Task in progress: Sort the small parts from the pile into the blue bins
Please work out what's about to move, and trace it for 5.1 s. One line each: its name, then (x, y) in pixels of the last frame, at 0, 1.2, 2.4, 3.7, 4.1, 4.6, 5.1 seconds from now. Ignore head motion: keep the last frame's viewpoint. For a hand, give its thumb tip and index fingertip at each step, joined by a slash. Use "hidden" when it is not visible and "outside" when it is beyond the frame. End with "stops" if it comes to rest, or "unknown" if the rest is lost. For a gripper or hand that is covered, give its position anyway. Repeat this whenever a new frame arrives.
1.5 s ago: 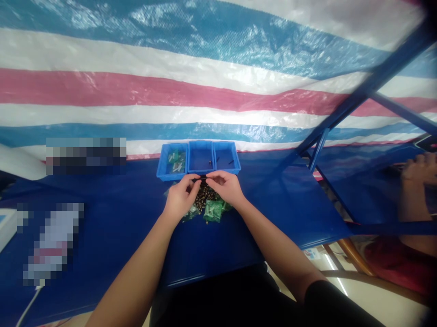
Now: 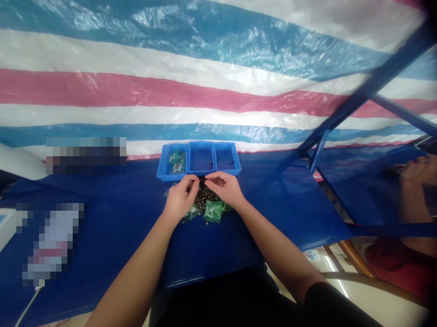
small green plastic packet: hidden hidden hidden (217, 185) (216, 184) (208, 180) (204, 179)
right hand: (206, 183)/(206, 179) (206, 182)/(203, 179) (209, 180)/(206, 177) (220, 184)/(228, 182) (224, 183)/(222, 180) (216, 173)/(214, 171) (210, 176)/(209, 176)

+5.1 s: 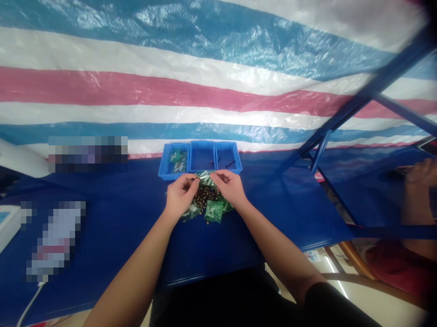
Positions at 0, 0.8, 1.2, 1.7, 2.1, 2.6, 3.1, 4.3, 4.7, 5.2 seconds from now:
left hand: (198, 182)/(197, 180) (198, 182)/(199, 178) (200, 183)/(200, 177) (199, 183)/(199, 178) (200, 182)/(194, 172) (198, 181)/(194, 178) stops

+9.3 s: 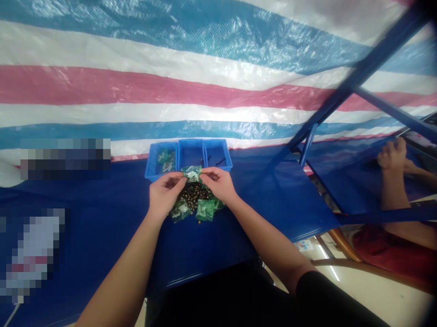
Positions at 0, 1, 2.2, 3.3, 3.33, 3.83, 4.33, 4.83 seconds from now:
small green plastic packet: (193, 174) (192, 176) (193, 176) (193, 178) (193, 178) (180, 168) (142, 158) (162, 163)
left hand: (185, 180)/(182, 175) (186, 180)/(181, 176) (186, 181)/(183, 178) (187, 181)/(184, 180) (187, 181)/(184, 180) (173, 174)/(170, 172) (143, 171)/(137, 166) (155, 176)/(159, 169)
right hand: (200, 176)/(200, 173) (200, 176)/(203, 171) (201, 175)/(201, 175) (199, 177)/(199, 178) (199, 177)/(199, 178) (204, 173)/(201, 172) (206, 172)/(203, 172) (198, 188)/(193, 183)

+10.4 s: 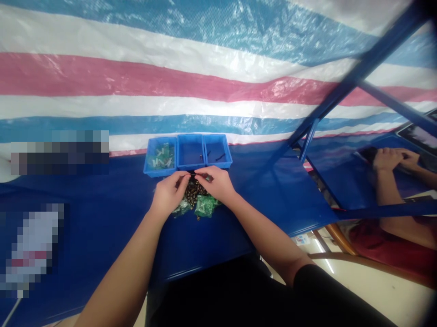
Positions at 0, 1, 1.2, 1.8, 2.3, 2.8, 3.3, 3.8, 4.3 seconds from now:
small black rod-shaped part: (192, 173) (193, 173) (192, 173) (193, 173) (199, 170) (214, 159) (211, 156) stops
small dark part: hidden hidden hidden hidden hidden hidden (203, 177) (199, 172) (194, 175)
right hand: (197, 177)/(195, 172) (197, 176)/(195, 172) (197, 177)/(194, 171) (197, 176)/(194, 172) (203, 172)/(200, 168) (217, 159)/(218, 153) (206, 178)/(206, 175) (201, 173)/(201, 169) (197, 174)/(198, 173)

